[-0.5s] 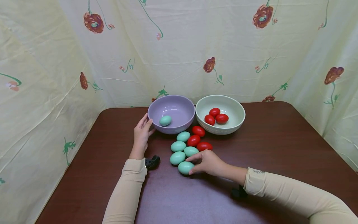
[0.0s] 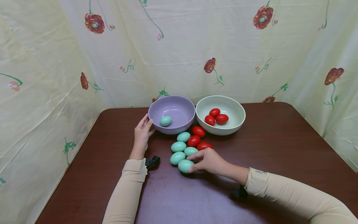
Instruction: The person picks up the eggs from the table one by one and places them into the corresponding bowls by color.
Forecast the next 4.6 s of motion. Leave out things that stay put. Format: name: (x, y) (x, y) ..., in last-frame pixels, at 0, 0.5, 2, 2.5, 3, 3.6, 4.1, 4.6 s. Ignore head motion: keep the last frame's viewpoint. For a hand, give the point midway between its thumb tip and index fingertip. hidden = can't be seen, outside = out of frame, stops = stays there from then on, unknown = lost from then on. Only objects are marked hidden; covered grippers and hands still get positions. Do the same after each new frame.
mint green egg: (186, 166) (186, 154) (176, 114) (172, 113) (170, 113) (171, 116) (171, 118) (171, 119)
right hand: (186, 166) (187, 154) (175, 113) (171, 112) (170, 112) (170, 115) stops

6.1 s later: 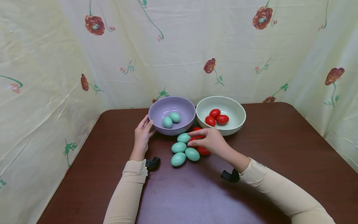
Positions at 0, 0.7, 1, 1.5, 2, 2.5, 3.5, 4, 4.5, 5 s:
mint green egg: (192, 154) (192, 154) (192, 154) (192, 154) (192, 154) (192, 153) (181, 118) (175, 119) (174, 121) (175, 122)
right hand: (187, 139) (190, 150) (190, 151) (188, 153) (188, 155) (188, 153) (179, 116) (172, 117) (172, 119) (172, 122)

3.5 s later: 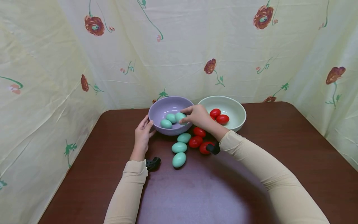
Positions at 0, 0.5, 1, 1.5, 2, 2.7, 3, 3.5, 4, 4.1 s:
mint green egg: (181, 118) (175, 119) (174, 121) stops
right hand: (178, 116) (172, 118) (172, 120) (173, 122) (173, 117) (196, 125) (203, 131) (211, 142) (212, 146) (212, 146)

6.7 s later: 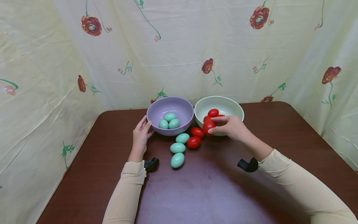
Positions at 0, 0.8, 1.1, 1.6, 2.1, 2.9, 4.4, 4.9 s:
red egg: (209, 128) (208, 112) (206, 110) (204, 112) (203, 113) (208, 120) stops
right hand: (209, 124) (207, 109) (205, 108) (203, 109) (202, 111) (201, 111) (193, 136) (191, 138)

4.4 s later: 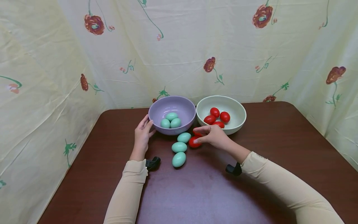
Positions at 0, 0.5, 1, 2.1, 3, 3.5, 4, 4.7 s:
red egg: (195, 142) (195, 142) (195, 143) (196, 143) (201, 130) (205, 122) (211, 115) (213, 116)
right hand: (194, 135) (193, 137) (193, 141) (195, 141) (201, 127) (205, 118) (211, 112) (213, 113)

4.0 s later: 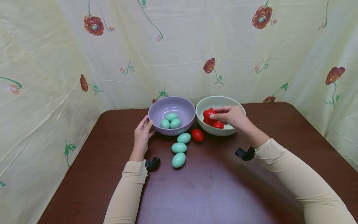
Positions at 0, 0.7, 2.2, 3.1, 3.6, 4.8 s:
red egg: (210, 115) (213, 116) (216, 123) (215, 124) (219, 126) (219, 126)
right hand: (210, 113) (213, 113) (211, 120) (211, 119) (210, 119) (206, 135)

